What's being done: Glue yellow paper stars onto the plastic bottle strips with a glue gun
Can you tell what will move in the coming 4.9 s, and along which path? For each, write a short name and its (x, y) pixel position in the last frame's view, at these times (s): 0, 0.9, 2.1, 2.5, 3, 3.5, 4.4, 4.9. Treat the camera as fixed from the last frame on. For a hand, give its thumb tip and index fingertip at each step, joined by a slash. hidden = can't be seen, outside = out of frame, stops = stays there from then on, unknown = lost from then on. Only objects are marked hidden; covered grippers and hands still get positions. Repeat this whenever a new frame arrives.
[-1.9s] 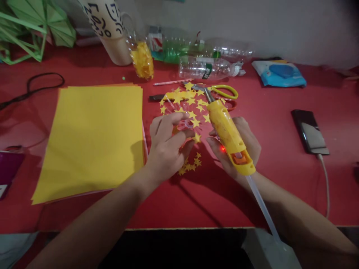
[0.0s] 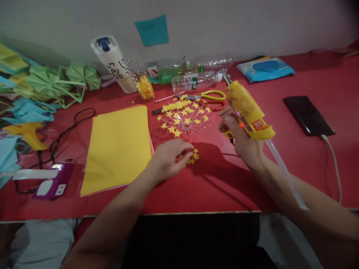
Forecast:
yellow hot glue gun: hidden (229, 129) (226, 144) (216, 151) (215, 152) stops
yellow paper star: hidden hidden (186, 140) (175, 137) stops
left hand: (189, 151)/(191, 150) (195, 156)/(197, 155) (183, 146)/(180, 149) (175, 138)/(172, 143) (174, 139)/(173, 143) (174, 138)/(173, 143) (174, 139)/(174, 144) (173, 139)/(176, 143)

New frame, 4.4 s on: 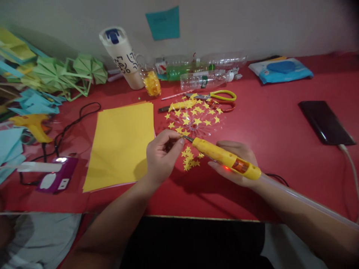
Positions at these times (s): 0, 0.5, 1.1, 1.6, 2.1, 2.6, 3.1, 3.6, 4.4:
yellow hot glue gun: (224, 158) (224, 158) (230, 146) (234, 137) (215, 138) (212, 140) (211, 137) (209, 137) (218, 153)
yellow paper star: (183, 137) (183, 137) (206, 153) hidden hidden hidden hidden hidden (192, 136)
left hand: (182, 139)/(182, 145) (182, 140)/(184, 145) (205, 155)/(200, 155) (192, 142)/(195, 138) (194, 137)/(193, 133) (191, 138)/(193, 137) (194, 138)/(195, 137) (193, 139)/(195, 137) (194, 136)/(193, 136)
right hand: (207, 159)/(226, 168) (206, 158)/(224, 167) (210, 149)/(210, 150) (213, 139)/(216, 143) (202, 138)/(204, 139) (201, 137)/(201, 140) (200, 134)/(202, 138) (198, 136)/(201, 138) (206, 143)/(202, 150)

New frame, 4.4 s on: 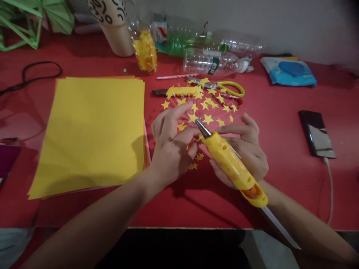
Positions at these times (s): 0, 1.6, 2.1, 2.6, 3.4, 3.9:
yellow hot glue gun: (233, 166) (279, 116) (259, 127) (264, 132) (273, 140) (271, 150)
plastic bottle strip decoration with stars: (196, 115) (200, 113) (201, 110) stops
yellow paper star: (201, 138) (203, 138) (192, 131) (194, 135) stops
left hand: (198, 136)/(199, 137) (163, 116)/(156, 94) (159, 102)/(162, 91) (162, 112)/(161, 108) (197, 156)/(194, 156) (205, 160)/(203, 165)
right hand: (218, 150)/(210, 158) (251, 120)/(244, 124) (236, 130)/(239, 115) unknown

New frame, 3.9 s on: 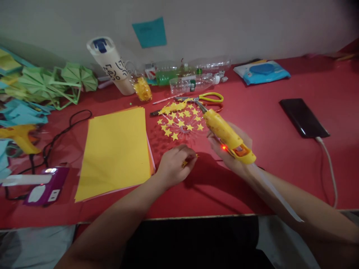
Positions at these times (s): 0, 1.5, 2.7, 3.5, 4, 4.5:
yellow hot glue gun: (228, 136) (205, 157) (209, 150) (208, 151) (208, 151) (211, 147)
left hand: (194, 156)/(193, 160) (196, 155)/(190, 167) (169, 140)/(171, 147) stops
right hand: (207, 138)/(212, 142) (199, 153)/(198, 157) (194, 157)/(204, 163) (193, 158)/(203, 163) (193, 158)/(202, 163) (195, 152)/(202, 157)

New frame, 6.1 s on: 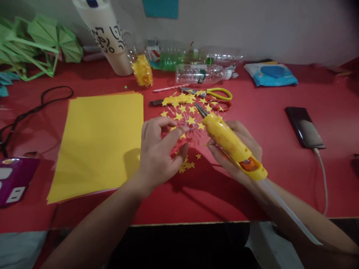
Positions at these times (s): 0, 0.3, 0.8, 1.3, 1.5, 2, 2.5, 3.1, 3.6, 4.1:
yellow hot glue gun: (232, 145) (220, 143) (213, 142) (210, 141) (209, 141) (213, 142) (215, 142) (212, 144) (239, 135) (237, 138)
plastic bottle strip decoration with stars: (190, 120) (187, 121) (189, 121) (187, 120) (186, 121) (185, 120) (184, 119) (185, 121) (186, 121) (182, 120)
yellow paper star: hidden hidden hidden hidden hidden (195, 141) (196, 142) (194, 143) (213, 137) (211, 139)
left hand: (185, 142)/(188, 135) (187, 139)/(187, 137) (190, 139)/(194, 137) (191, 139)/(194, 138) (191, 139)/(194, 139) (188, 137)/(190, 132) (186, 136)/(184, 135) (192, 140)/(191, 139) (183, 141)/(187, 131) (163, 128)/(172, 119)
right hand: (207, 143)/(209, 144) (202, 141)/(203, 144) (197, 141)/(200, 141) (197, 139)/(200, 142) (197, 138)/(199, 142) (197, 142)/(201, 142) (198, 142)/(203, 143) (197, 143)/(200, 143) (211, 138)/(217, 141) (209, 139)/(215, 143)

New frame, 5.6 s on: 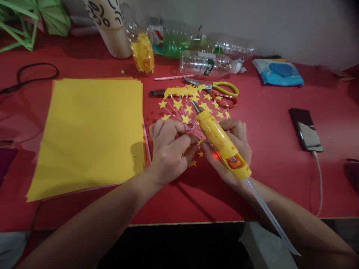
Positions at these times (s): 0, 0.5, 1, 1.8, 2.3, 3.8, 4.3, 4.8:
yellow hot glue gun: (222, 143) (220, 143) (221, 142) (238, 161) (228, 166) (264, 145) (273, 129) (282, 113)
left hand: (196, 136)/(195, 143) (197, 138)/(197, 141) (194, 138)/(197, 140) (197, 138)/(195, 142) (197, 136)/(196, 142) (176, 141)/(169, 131) (160, 118)/(147, 119) (147, 100)/(147, 100)
right hand: (204, 143)/(210, 148) (203, 144)/(209, 148) (202, 143)/(209, 145) (215, 148)/(214, 155) (210, 151)/(208, 156) (225, 141)/(229, 143) unknown

